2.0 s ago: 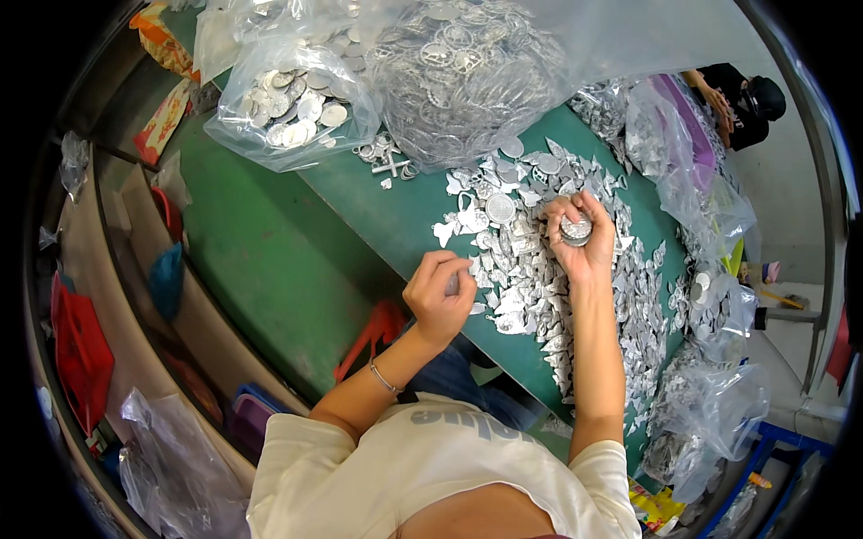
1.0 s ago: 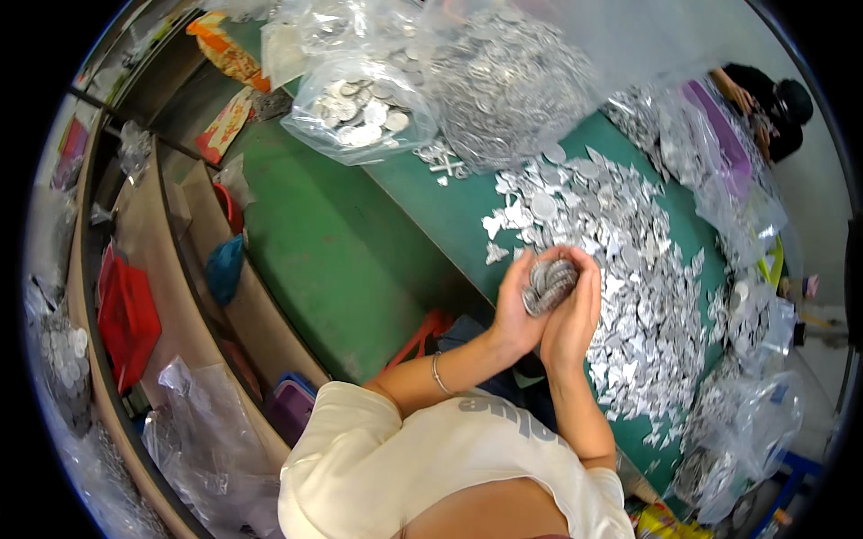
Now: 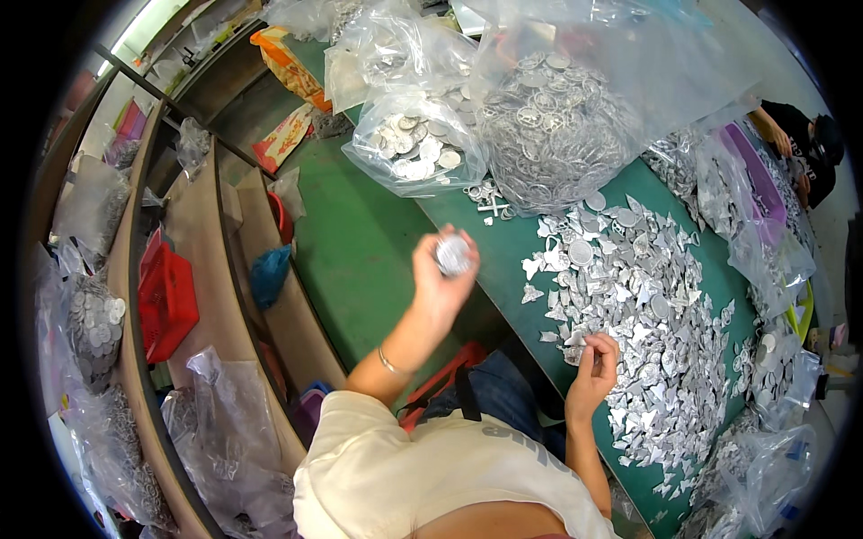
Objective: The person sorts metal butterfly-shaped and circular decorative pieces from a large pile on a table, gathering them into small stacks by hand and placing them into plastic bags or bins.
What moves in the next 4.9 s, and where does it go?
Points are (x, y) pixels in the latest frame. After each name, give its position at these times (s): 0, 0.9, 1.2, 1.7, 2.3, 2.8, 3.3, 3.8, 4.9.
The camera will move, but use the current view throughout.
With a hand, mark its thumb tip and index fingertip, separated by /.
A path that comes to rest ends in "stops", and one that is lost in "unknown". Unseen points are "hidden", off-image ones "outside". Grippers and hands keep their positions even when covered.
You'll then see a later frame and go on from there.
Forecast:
clear plastic bag of metal discs: (417, 141) (417, 141) (422, 125) (415, 74) (458, 100) stops
bunch of round openwork metal pendants: hidden hidden hidden hidden hidden (677, 410) (684, 398) (642, 416) (610, 402)
left hand: (442, 232)/(447, 224) (375, 156)/(341, 154) (375, 114)/(379, 118) (364, 63)/(365, 58) (583, 311)/(608, 280) (627, 342)/(649, 326) (653, 342)/(661, 336) (656, 391)/(652, 408) (618, 393)/(636, 377)
right hand: (589, 347)/(587, 342) (619, 379)/(621, 372) (618, 383)/(620, 377) (616, 382)/(620, 376) (632, 396)/(658, 390) (668, 404)/(677, 400) (694, 392)/(696, 381) (646, 419)/(652, 413) (675, 419)/(689, 408)

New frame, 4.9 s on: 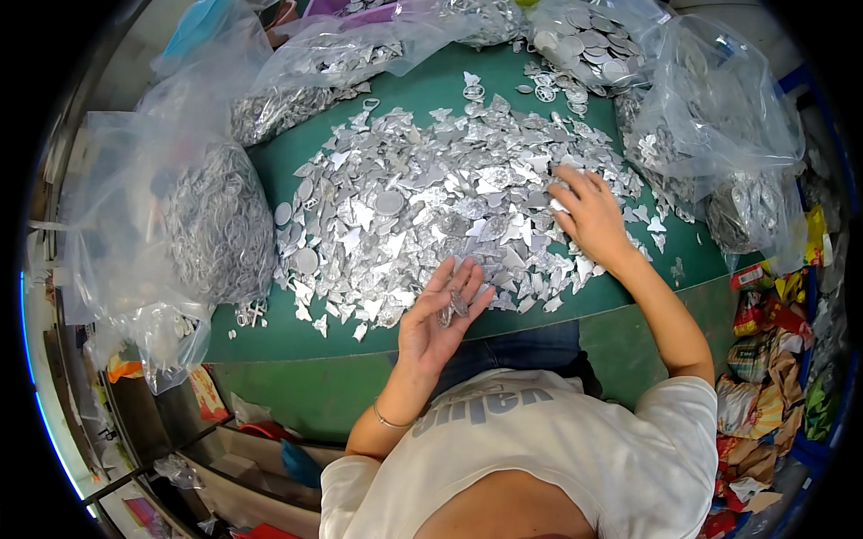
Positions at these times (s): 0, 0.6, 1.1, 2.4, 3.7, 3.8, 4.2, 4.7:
bunch of round openwork metal pendants: (453, 307) (464, 324) (445, 337) (445, 336) (434, 327) (435, 329) (439, 327) (442, 326)
left hand: (445, 298)/(450, 260) (453, 310)/(461, 271) (440, 320)/(442, 282) (445, 326)/(444, 294) (430, 300)/(441, 280) (429, 301)/(442, 281) (434, 299)/(446, 281) (438, 301)/(451, 277)
right hand: (559, 210)/(555, 188) (462, 246)/(447, 204) (505, 177)/(506, 149) (503, 180)/(490, 154) (392, 235)/(366, 201) (398, 231)/(374, 193) (450, 185)/(432, 170) (405, 181)/(385, 181)

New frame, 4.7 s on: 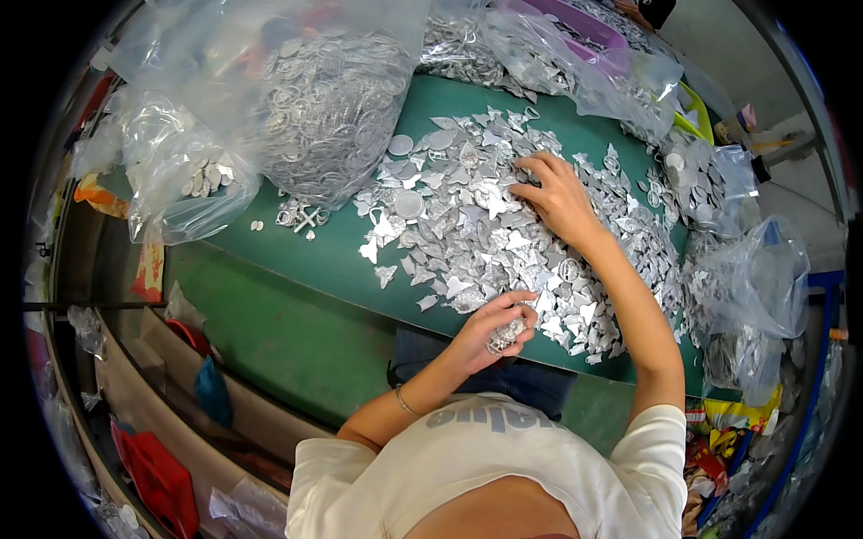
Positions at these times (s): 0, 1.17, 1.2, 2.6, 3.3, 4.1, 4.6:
bunch of round openwork metal pendants: (506, 334) (507, 311) (506, 310) (407, 285) (439, 277) (386, 280) (388, 278)
left hand: (517, 311)/(535, 297) (513, 288)/(529, 271) (511, 287)/(526, 268) (419, 269)/(425, 260) (433, 251)/(455, 240) (399, 260)/(405, 252) (400, 259)/(404, 252)
right hand: (536, 196)/(523, 185) (498, 191)/(508, 185) (499, 191)/(509, 186) (496, 173)/(506, 169) (472, 208)/(473, 200) (469, 176)/(471, 156) (473, 127)/(469, 131)

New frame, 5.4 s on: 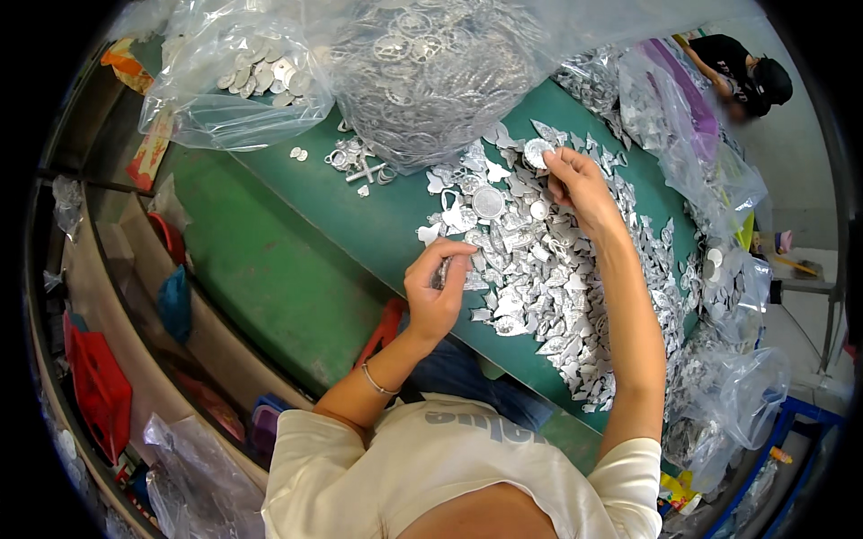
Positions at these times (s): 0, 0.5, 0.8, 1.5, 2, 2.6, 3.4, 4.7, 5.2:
bunch of round openwork metal pendants: (442, 274) (456, 261) (455, 266) (445, 266) (443, 266) (447, 266) (449, 267) (421, 247) (394, 239)
solid round metal discs: (488, 202) (488, 202) (488, 202) (488, 202) (488, 202) (489, 206) hidden (650, 357) (668, 388)
left hand: (461, 257)/(470, 252) (472, 258)/(479, 236) (472, 261)/(477, 248) (469, 258)/(472, 251) (468, 258)/(472, 250) (470, 259)/(474, 251) (475, 262)/(478, 255) (438, 232)/(438, 223) (408, 217)/(409, 214)
right hand: (541, 155)/(544, 175) (512, 185)/(510, 184) (504, 155)/(511, 129) (499, 141)/(502, 126) (508, 195)/(514, 186) (486, 219)/(492, 188) (517, 154)/(537, 145) (666, 329)/(663, 338) (679, 365)/(676, 378)

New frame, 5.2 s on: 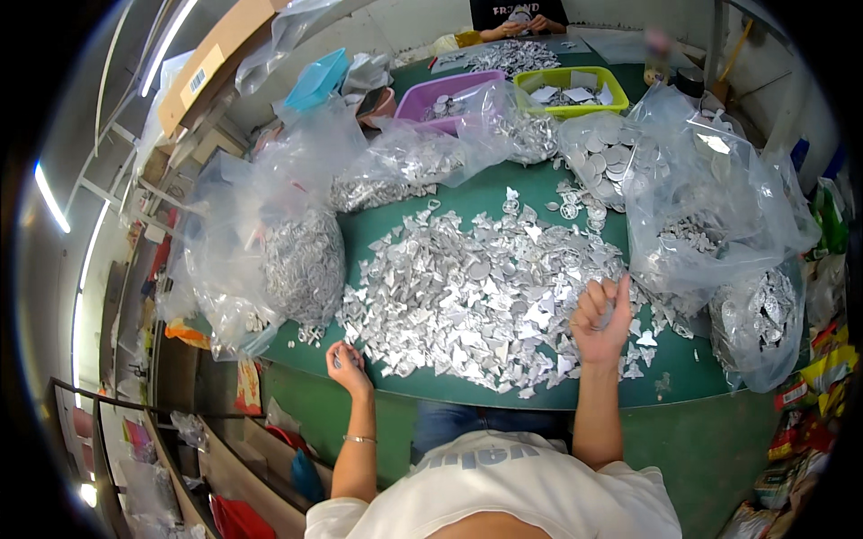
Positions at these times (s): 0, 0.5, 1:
bunch of round openwork metal pendants: (343, 358) (347, 355) (347, 294)
solid round metal discs: (604, 314) (581, 315) (607, 271)
left hand: (342, 344)/(343, 342) (344, 343)/(344, 340) (330, 281)/(330, 269)
right hand: (622, 278)/(611, 296) (607, 276)/(584, 290) (616, 251)/(608, 251)

